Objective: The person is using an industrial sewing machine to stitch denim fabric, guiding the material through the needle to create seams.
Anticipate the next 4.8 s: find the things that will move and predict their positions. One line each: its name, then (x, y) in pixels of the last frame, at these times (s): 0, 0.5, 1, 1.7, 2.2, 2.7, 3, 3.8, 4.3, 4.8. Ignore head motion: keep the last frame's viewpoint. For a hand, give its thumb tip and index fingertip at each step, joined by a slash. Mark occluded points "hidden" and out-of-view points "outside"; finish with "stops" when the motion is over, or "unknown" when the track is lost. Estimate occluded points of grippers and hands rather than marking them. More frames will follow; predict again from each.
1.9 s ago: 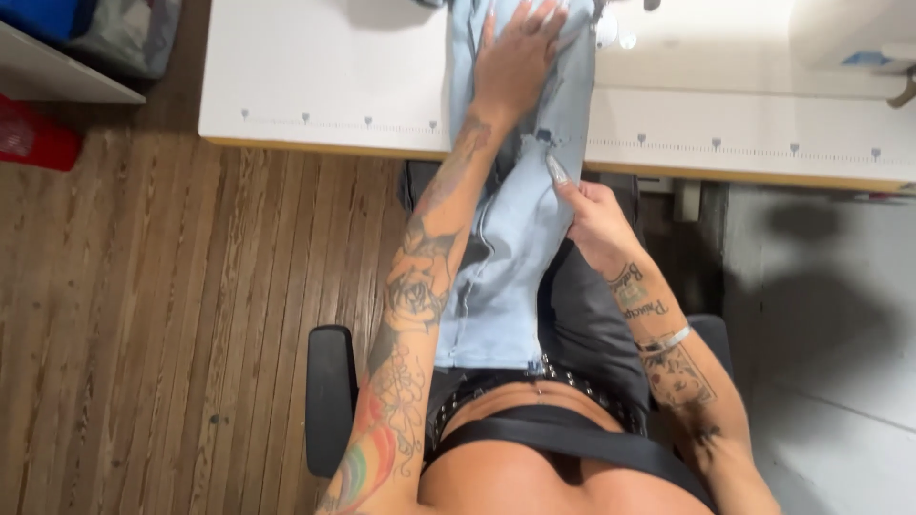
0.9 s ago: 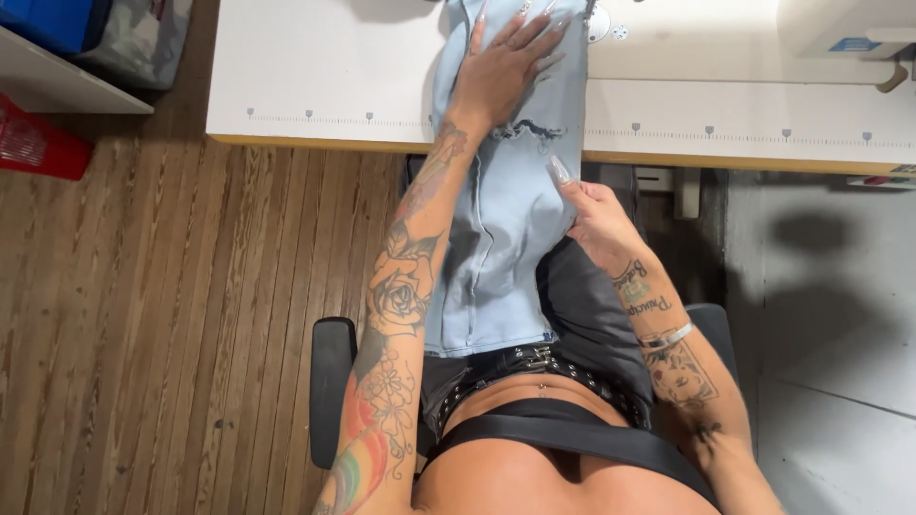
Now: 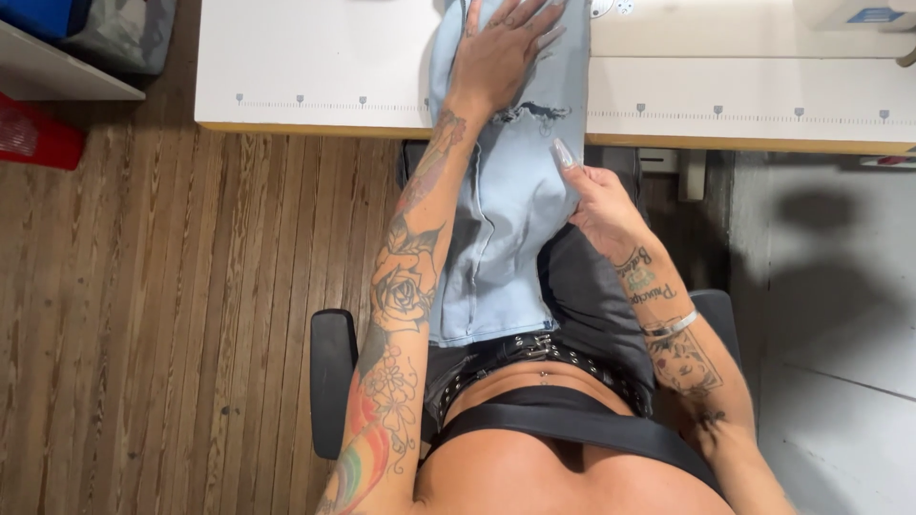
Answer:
light blue denim jeans: (518, 157) (520, 146) (522, 140) (515, 130) (515, 129) (515, 129) (515, 129) (520, 101) (537, 107) (534, 111)
left hand: (543, 39)/(562, 4) (543, 21)/outside (558, 33)/outside (544, 35)/outside (539, 25)/outside (536, 25)/outside (538, 25)/outside (531, 11)/outside (549, 64)/(567, 41) (544, 61)/(563, 32)
right hand: (565, 163)/(561, 192) (565, 159)/(564, 190) (562, 157)/(556, 186) (556, 170)/(586, 203) (556, 180)/(588, 212) (556, 180)/(584, 212) (556, 182)/(583, 214) (556, 159)/(581, 192) (571, 177)/(551, 194) (578, 188)/(558, 203)

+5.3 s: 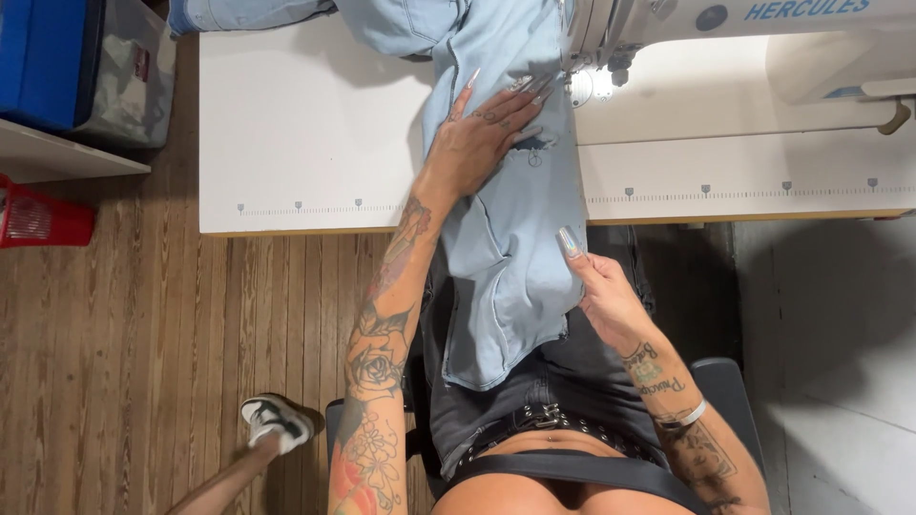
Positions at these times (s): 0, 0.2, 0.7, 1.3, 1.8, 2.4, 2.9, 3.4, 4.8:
light blue denim jeans: (512, 183) (513, 183) (507, 171) (509, 151) (503, 144) (491, 132) (485, 125) (479, 128) (480, 147)
left hand: (514, 131)/(538, 102) (514, 130)/(539, 101) (501, 111)/(536, 84) (502, 98)/(525, 66) (493, 139)/(509, 99) (483, 116)/(478, 71) (382, 313)/(399, 308) (479, 264)/(451, 245) (544, 149)/(545, 100)
right hand: (569, 247)/(580, 283) (572, 247)/(584, 281) (571, 239)/(593, 272) (567, 221)/(576, 252) (568, 229)/(568, 250) (547, 238)/(574, 268) (555, 275)/(551, 277) (551, 279)/(549, 275) (579, 276)/(569, 304)

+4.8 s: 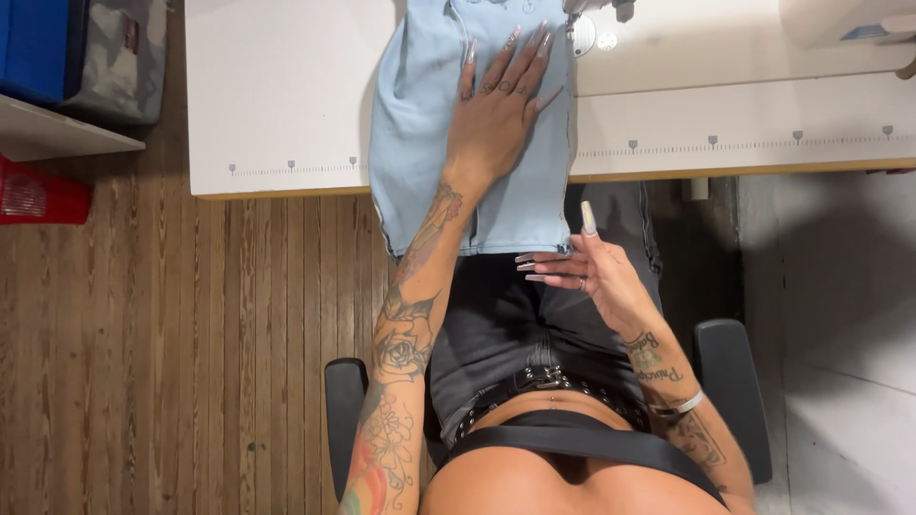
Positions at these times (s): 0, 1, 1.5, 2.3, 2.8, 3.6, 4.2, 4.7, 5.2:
light blue denim jeans: (479, 93) (477, 91) (484, 97) (485, 99) (483, 89) (480, 89) (482, 74) (471, 61) (483, 51)
left hand: (547, 95)/(548, 41) (533, 247)/(543, 230) (544, 247)/(551, 232) (553, 275)/(562, 253) (542, 96)/(553, 54) (536, 83)/(550, 37) (530, 61)/(544, 22) (532, 39)/(545, 2) (534, 111)/(542, 70)
right hand: (582, 229)/(571, 258) (582, 236)/(550, 242) (552, 248)/(559, 241) (566, 243)/(543, 260) (556, 252)/(530, 282) (563, 253)/(542, 286) (567, 231)/(551, 260) (566, 212)/(553, 240) (573, 203)/(557, 230)

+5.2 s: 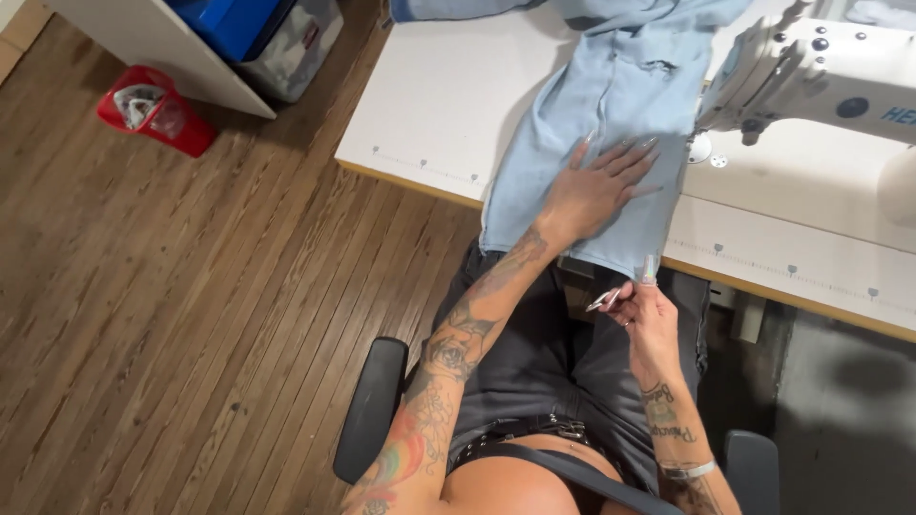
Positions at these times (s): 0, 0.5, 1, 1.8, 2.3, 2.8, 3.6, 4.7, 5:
left hand: (639, 185)/(655, 156) (649, 188)/(659, 159) (649, 181)/(657, 154) (648, 172)/(664, 142) (647, 171)/(665, 142) (653, 159)/(668, 129) (656, 140)/(673, 116) (637, 221)/(663, 201) (637, 222)/(662, 203)
right hand: (645, 272)/(621, 292) (641, 270)/(616, 292) (634, 269)/(611, 288) (629, 277)/(611, 297) (637, 273)/(617, 296) (649, 261)/(628, 284) (659, 235)/(629, 261) (693, 273)/(700, 261) (675, 260)/(674, 245)

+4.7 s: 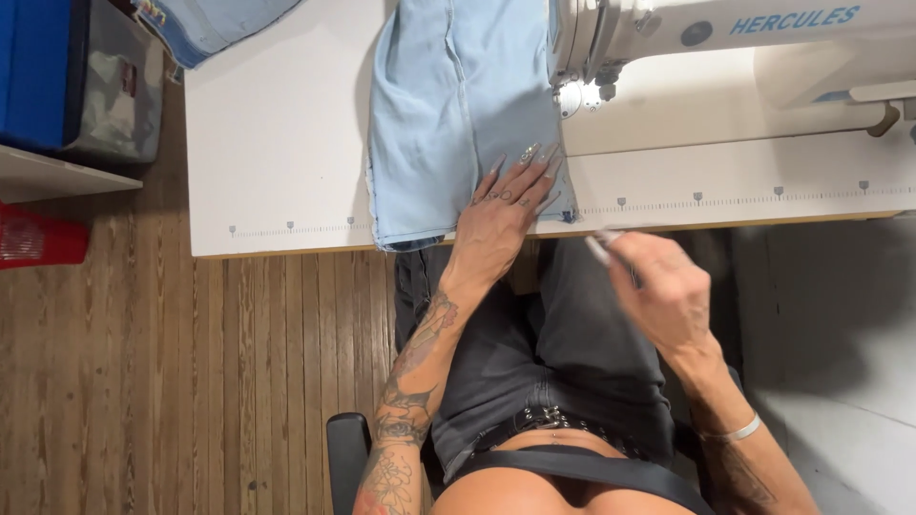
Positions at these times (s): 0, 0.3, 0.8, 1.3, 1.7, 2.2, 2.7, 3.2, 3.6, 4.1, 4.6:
light blue denim jeans: (464, 109) (467, 105) (468, 92) (467, 93) (465, 88) (466, 73) (467, 67) (467, 69) (463, 72) (459, 76) (456, 53)
left hand: (538, 201)/(555, 172) (537, 202)/(554, 174) (526, 148)/(547, 103) (529, 144)/(546, 102) (528, 148)/(544, 105) (527, 130)/(543, 89) (522, 118)/(542, 78) (524, 115)/(543, 75) (525, 114)/(542, 77) (527, 95)/(541, 60) (549, 64)/(543, 26)
right hand: (606, 251)/(607, 238) (584, 246)/(575, 233) (579, 248)/(575, 233) (579, 246)/(574, 232) (578, 245)/(573, 231) (566, 221)/(567, 209) (578, 200)/(571, 190) (578, 196)/(572, 191) (578, 195)/(572, 189) (571, 185)/(568, 172) (566, 165)/(562, 148)

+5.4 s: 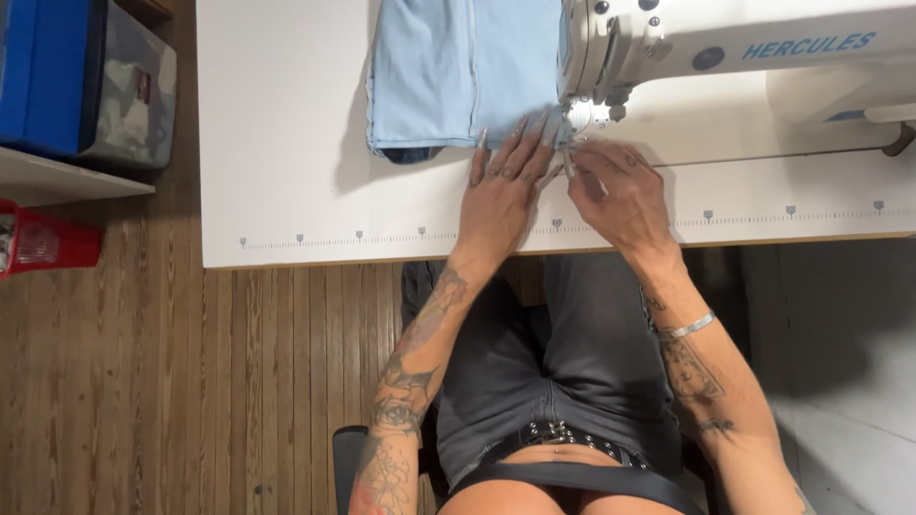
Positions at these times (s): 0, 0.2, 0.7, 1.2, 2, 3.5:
left hand: (543, 179)/(558, 135) (541, 180)/(559, 136) (539, 183)/(558, 140) (540, 183)/(559, 142) (544, 181)/(555, 143) (551, 92)/(536, 51)
right hand: (571, 169)/(575, 160) (577, 166)/(578, 158) (601, 154)/(583, 148) (602, 150)/(582, 149) (590, 158)/(584, 155) (631, 145)/(611, 140)

